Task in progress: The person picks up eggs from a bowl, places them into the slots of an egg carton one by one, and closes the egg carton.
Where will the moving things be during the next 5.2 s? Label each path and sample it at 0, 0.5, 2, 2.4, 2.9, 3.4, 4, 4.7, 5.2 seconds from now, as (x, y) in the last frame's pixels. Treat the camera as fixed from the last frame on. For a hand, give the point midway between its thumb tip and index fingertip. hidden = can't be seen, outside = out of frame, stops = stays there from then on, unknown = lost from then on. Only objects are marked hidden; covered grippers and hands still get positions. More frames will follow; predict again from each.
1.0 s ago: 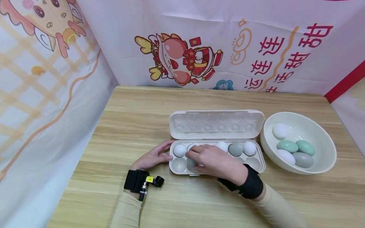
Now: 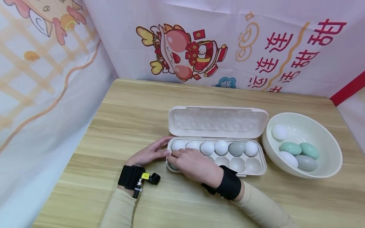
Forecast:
white egg: (279, 132) (279, 132) (279, 132) (279, 132) (279, 132) (279, 132) (286, 135) (285, 135) (295, 128)
right hand: (172, 163) (172, 162) (277, 112) (297, 113) (284, 122) (280, 128) (276, 134) (277, 134) (281, 125)

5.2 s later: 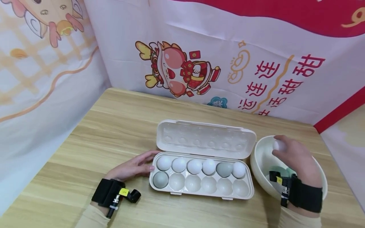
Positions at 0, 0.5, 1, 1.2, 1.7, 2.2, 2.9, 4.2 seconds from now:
white egg: (279, 146) (284, 149) (259, 154) (248, 156) (212, 166) (195, 168) (174, 179) (177, 179)
right hand: (269, 145) (270, 145) (246, 152) (235, 156) (207, 166) (190, 170) (172, 178) (183, 167)

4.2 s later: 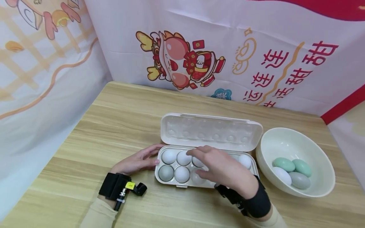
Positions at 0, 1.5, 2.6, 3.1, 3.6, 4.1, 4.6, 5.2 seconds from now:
mint green egg: (283, 165) (283, 165) (279, 160) (276, 152) (272, 150) (249, 156) (217, 171) (200, 177)
right hand: (189, 162) (282, 162) (272, 165) (269, 157) (266, 155) (243, 162) (213, 171) (197, 177)

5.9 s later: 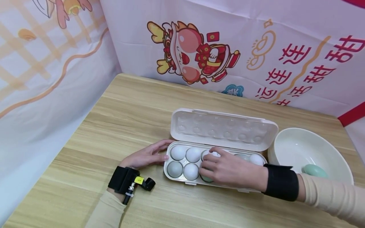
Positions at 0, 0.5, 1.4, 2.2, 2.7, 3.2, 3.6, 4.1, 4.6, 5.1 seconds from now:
white egg: (297, 178) (297, 178) (297, 178) (297, 178) (297, 178) (294, 176) (293, 173) (291, 165) (289, 162) (268, 166)
right hand: (203, 170) (207, 169) (253, 161) (277, 161) (283, 172) (284, 176) (283, 176) (282, 168) (283, 165) (261, 168)

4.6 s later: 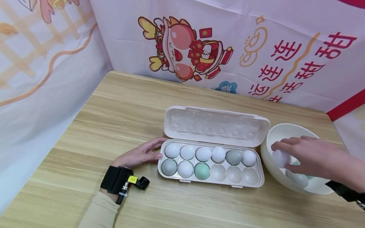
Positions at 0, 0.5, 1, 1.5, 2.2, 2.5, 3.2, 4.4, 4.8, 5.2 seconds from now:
white egg: (281, 158) (261, 163) (231, 172) (217, 172) stops
mint green egg: (309, 175) (309, 175) (309, 175) (309, 175) (309, 175) (309, 175) (309, 175) (309, 175) (309, 175) (306, 167)
right hand: (275, 161) (254, 164) (225, 171) (213, 170) (213, 171) (215, 170) (242, 156) (291, 156) (294, 158) (294, 163)

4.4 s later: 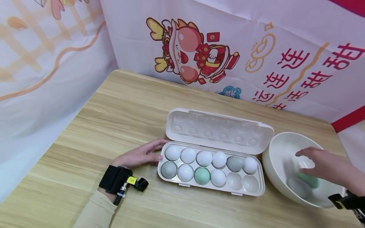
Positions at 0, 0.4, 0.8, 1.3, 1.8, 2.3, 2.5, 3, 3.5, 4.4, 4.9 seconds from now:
mint green egg: (309, 179) (309, 179) (311, 179) (309, 176) (312, 171) (309, 170) (301, 170) (270, 178) (246, 180) (238, 181) (238, 182)
right hand: (294, 165) (297, 167) (297, 172) (296, 172) (298, 170) (296, 169) (289, 169) (258, 176) (237, 180) stops

